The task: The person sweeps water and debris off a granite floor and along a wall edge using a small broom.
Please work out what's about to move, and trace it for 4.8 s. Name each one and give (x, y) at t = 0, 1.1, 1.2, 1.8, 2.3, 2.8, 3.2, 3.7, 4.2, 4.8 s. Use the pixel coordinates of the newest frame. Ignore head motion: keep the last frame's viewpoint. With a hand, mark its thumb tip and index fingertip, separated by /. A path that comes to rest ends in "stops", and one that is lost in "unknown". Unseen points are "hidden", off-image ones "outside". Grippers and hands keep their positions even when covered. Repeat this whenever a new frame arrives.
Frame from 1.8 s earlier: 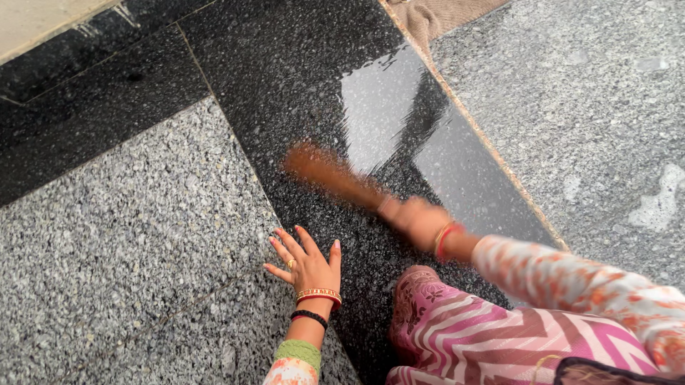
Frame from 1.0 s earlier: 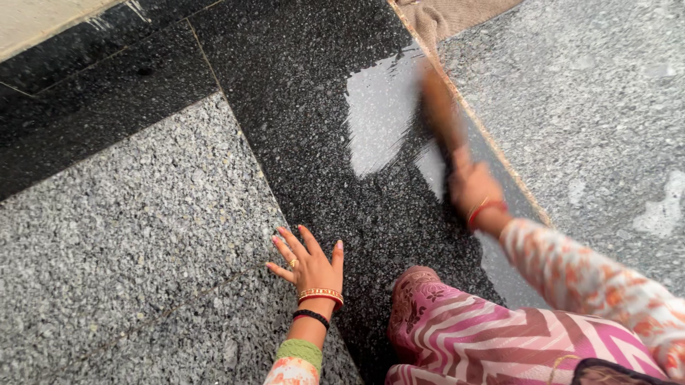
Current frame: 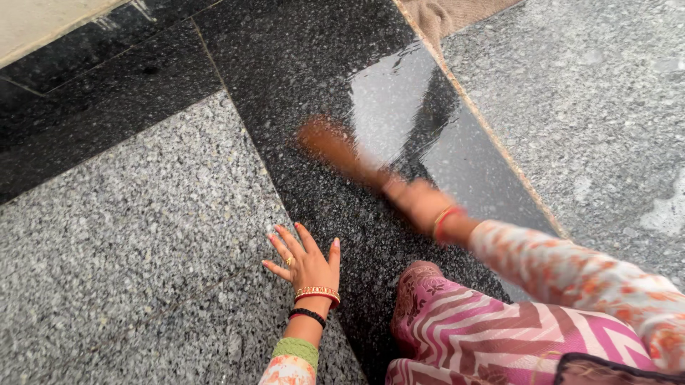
small brown stick broom: (353, 161) (251, 368) (247, 375) (179, 223) (188, 365) (115, 378) outside (120, 302) outside outside
left hand: (335, 241)/(294, 225) (220, 308)/(174, 285) (210, 302)/(159, 281) (143, 300)/(90, 290) (126, 298)/(73, 296) (101, 294)/(49, 299) (103, 303)/(51, 314) (75, 354)/(17, 377) (76, 376)/outside (83, 352)/(22, 373)
right hand: (403, 202)/(397, 193) (302, 325)/(270, 343) (294, 334)/(264, 351) (244, 252)/(222, 231) (217, 349)/(206, 348) (197, 357)/(187, 351) outside/(190, 381) (194, 317)/(180, 306) outside/(169, 369) outside

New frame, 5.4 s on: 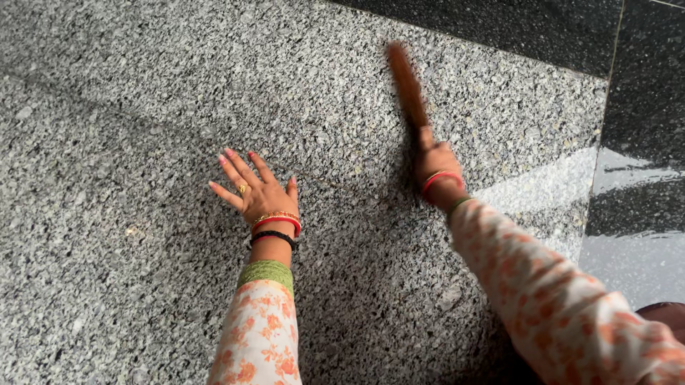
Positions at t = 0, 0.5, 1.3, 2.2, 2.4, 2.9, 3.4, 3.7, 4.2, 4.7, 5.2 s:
small brown stick broom: (412, 102) (230, 299) (282, 287) (286, 270) (216, 303) (354, 118) (292, 186) (417, 83) (341, 219) (395, 92) (332, 208)
left hand: (292, 178)/(248, 152) (303, 174)/(262, 145) (276, 194)/(233, 164) (273, 198)/(233, 169) (284, 196)/(246, 167) (281, 195)/(239, 168) (283, 209)/(243, 179) (272, 215)/(227, 188) (293, 205)/(244, 183) (299, 208)/(250, 185) (303, 202)/(255, 184)
right hand: (419, 147)/(428, 139) (315, 290)/(296, 277) (319, 292)/(319, 283) (330, 277)/(343, 277) (323, 302)/(287, 293) (375, 175)/(381, 156) (337, 206)/(353, 218) (425, 132)/(426, 105) (388, 222)/(385, 210) (429, 114)/(440, 129) (392, 214)/(357, 206)

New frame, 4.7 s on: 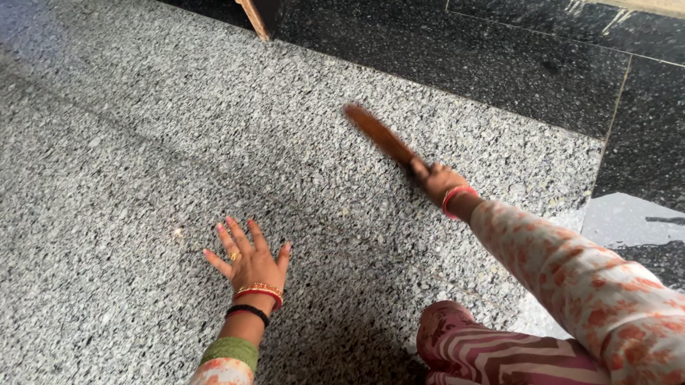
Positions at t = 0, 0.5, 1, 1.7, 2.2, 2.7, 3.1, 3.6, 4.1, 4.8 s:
small brown stick broom: (389, 142) (319, 246) (410, 105) (384, 107) (343, 232) (463, 105) (371, 233) (451, 104) (368, 251) (487, 127)
left hand: (286, 244)/(247, 221) (293, 238)/(253, 219) (315, 228)/(276, 211) (330, 222)/(293, 204) (346, 223)/(309, 204) (353, 218)/(316, 196) (365, 214)/(330, 191) (354, 220)/(317, 200) (368, 219)/(334, 196) (374, 213)/(341, 189)
right hand: (416, 166)/(432, 177) (375, 256)/(344, 245) (430, 163)/(426, 137) (406, 131)/(412, 155) (378, 246)/(354, 235) (474, 147)/(480, 148) (396, 235)/(399, 239) (468, 134)/(471, 157) (404, 266)/(370, 249) (505, 194)/(501, 169)

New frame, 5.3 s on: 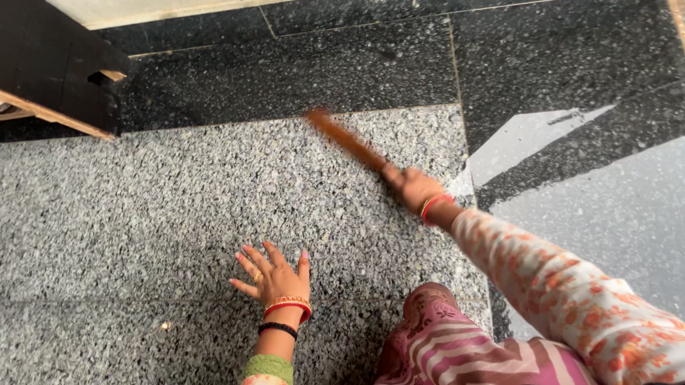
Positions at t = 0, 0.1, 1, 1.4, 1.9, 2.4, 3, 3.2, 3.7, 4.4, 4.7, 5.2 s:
small brown stick broom: (356, 147) (379, 120) (258, 134) (199, 290) (306, 107) (235, 256) (237, 211) (225, 288) (286, 123) (313, 119) (196, 185) (267, 109)
left hand: (303, 254)/(262, 243) (304, 256)/(262, 246) (279, 239)/(233, 235) (268, 237)/(219, 228) (246, 233)/(204, 214) (235, 263)/(198, 241) (226, 244)/(192, 222) (222, 243)/(191, 218) (206, 244)/(174, 223) (216, 222)/(185, 201) (207, 227)/(174, 206) (208, 215)/(175, 197)
right hand: (389, 176)/(400, 177) (404, 166)/(404, 147) (300, 167)/(287, 146) (297, 281)/(278, 270) (325, 157)/(327, 130) (277, 282)/(286, 265) (278, 222)/(294, 234) (255, 288)/(232, 287) (294, 177)/(305, 153) (306, 175)/(316, 148) (247, 224)/(232, 202) (275, 163)/(285, 145)

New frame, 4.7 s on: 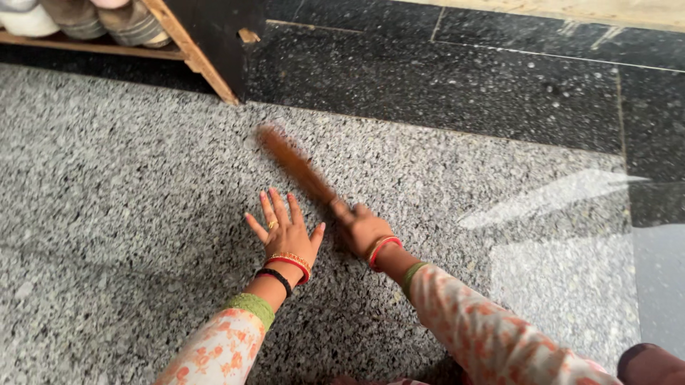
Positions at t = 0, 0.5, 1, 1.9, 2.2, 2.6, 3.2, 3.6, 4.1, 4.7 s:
small brown stick broom: (305, 175) (406, 114) (346, 113) (318, 91) (333, 89) (371, 82) (401, 132) (469, 110) (597, 136) (544, 137)
left hand: (320, 224)/(287, 194) (320, 212)/(286, 184) (324, 198)/(290, 175) (325, 194)/(291, 175) (324, 193)/(290, 174) (339, 186)/(308, 164) (374, 189)/(347, 159) (394, 188)/(368, 157) (416, 195)/(392, 159) (453, 199)/(425, 161)
right hand: (350, 229)/(339, 201) (398, 172)/(410, 155) (356, 166)/(359, 138) (337, 137)/(335, 112) (349, 139)/(346, 113) (384, 130)/(385, 105) (423, 200)/(420, 177) (472, 168)/(476, 146) (576, 189)/(591, 168) (556, 182)/(556, 177)

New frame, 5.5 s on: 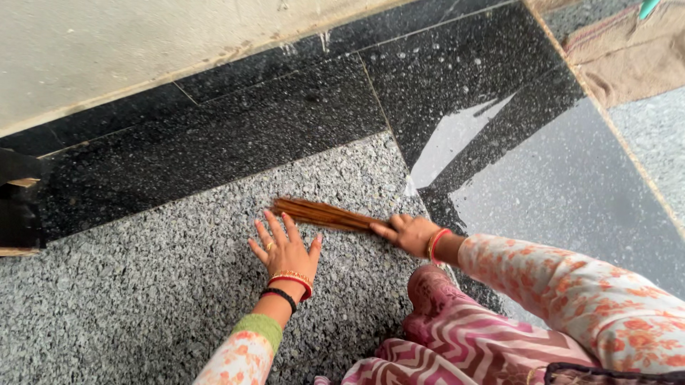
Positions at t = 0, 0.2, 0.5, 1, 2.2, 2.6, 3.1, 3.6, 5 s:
small brown stick broom: (335, 217) (364, 164) (450, 120) (400, 185) (501, 131) (371, 188) (509, 103) (449, 123) (637, 170)
left hand: (318, 235)/(281, 214) (317, 241)/(280, 219) (317, 240)/(280, 218) (343, 232)/(308, 209) (379, 227)/(346, 199) (399, 206)/(366, 178) (407, 195)/(373, 167) (409, 202)/(376, 176) (435, 207)/(405, 175)
right hand: (401, 238)/(371, 225) (419, 201)/(402, 185) (463, 173)/(466, 149) (450, 235)/(433, 212) (501, 195)/(506, 169) (419, 218)/(396, 198) (492, 161)/(507, 141) (475, 176)/(466, 153) (601, 216)/(629, 200)

